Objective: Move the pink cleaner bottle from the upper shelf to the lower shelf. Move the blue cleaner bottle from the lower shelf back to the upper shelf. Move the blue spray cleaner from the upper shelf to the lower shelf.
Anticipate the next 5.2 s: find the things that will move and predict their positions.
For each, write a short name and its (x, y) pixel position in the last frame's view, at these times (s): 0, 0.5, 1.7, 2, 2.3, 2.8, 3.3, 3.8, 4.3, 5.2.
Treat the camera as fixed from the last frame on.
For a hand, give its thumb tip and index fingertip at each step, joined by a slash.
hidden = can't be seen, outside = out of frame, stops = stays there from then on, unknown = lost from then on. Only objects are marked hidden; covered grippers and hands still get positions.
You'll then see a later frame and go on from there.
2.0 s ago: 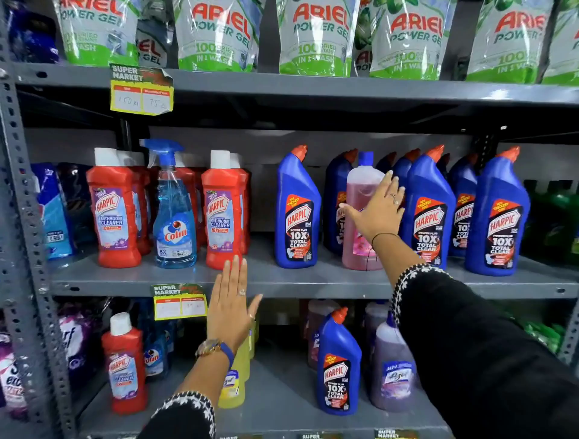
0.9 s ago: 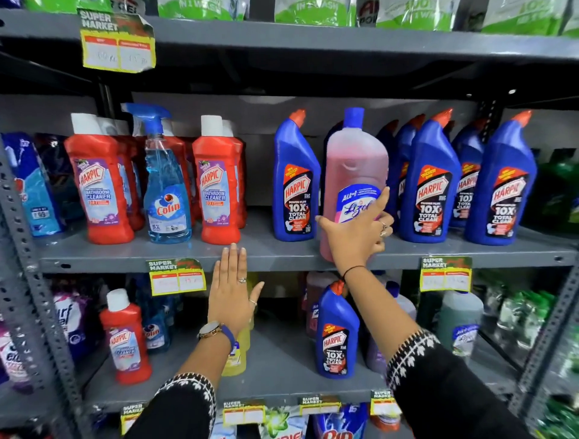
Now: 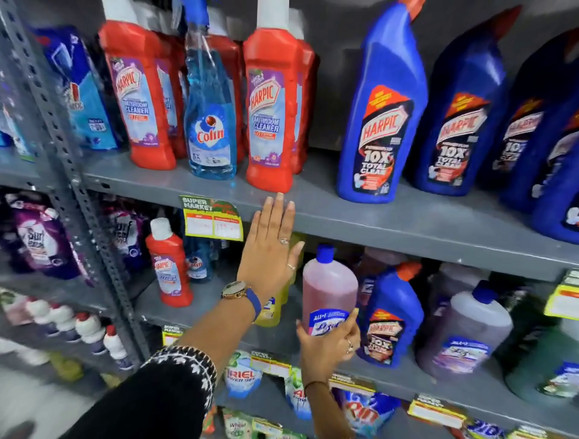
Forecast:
pink Lizol cleaner bottle: (328, 297) (329, 292) (328, 306) (328, 306) (328, 306) (328, 306) (328, 306) (328, 306) (328, 306) (351, 297)
blue Harpic cleaner bottle: (391, 317) (391, 317) (391, 308) (388, 330) (379, 340) (510, 177) (511, 94) (481, 119) (471, 132) (471, 132)
right hand: (293, 324)/(353, 310) (415, 259)/(423, 263) (358, 315)/(417, 325) (353, 335)/(414, 342) (340, 348)/(413, 346) (426, 197)/outside (446, 111)/(567, 105) (430, 138)/(530, 131) (375, 227)/(467, 224) (324, 287)/(371, 276)

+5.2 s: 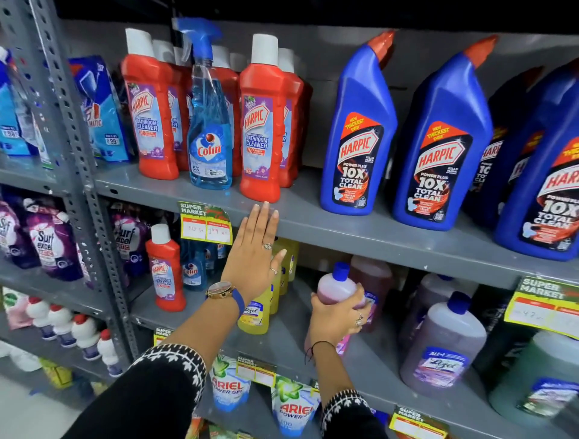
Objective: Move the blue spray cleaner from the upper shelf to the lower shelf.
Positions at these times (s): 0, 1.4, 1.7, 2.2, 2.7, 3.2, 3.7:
pink Lizol cleaner bottle: (335, 306) (359, 323) stops
blue Colin spray bottle: (209, 113) (209, 113) (209, 113) (204, 107) (127, 110) (126, 221) (181, 272)
left hand: (282, 249)/(272, 208) (85, 172)/(54, 133) (73, 150)/(43, 116) (81, 151)/(47, 118) (81, 151)/(46, 117) (82, 149)/(48, 117) (81, 147)/(51, 120)
right hand: (310, 295)/(355, 286) (99, 240)/(123, 213) (142, 147)/(186, 138) (190, 142)/(232, 142) (120, 144)/(173, 137) (120, 244)/(176, 243) (171, 295)/(214, 297)

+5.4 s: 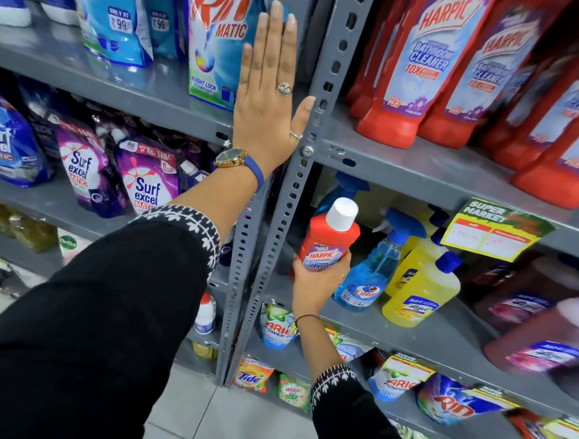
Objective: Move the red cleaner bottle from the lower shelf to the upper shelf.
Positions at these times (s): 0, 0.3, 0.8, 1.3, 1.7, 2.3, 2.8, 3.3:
blue Colin spray bottle: (373, 267) (373, 267) (373, 267) (373, 267) (373, 267) (373, 267) (366, 254) (334, 246)
red Harpic cleaner bottle: (324, 246) (338, 229) (578, 32) (528, 44) stops
left hand: (304, 78)/(272, 23) (310, 83)/(280, 18) (312, 85)/(281, 20) (309, 88)/(283, 17) (310, 89)/(282, 18) stops
right hand: (293, 255)/(339, 247) (294, 241)/(353, 225) (452, 79)/outside (459, 78)/(567, 70) (462, 83)/(577, 78) (357, 245)/(415, 251) (340, 248)/(366, 248) (310, 244)/(345, 243)

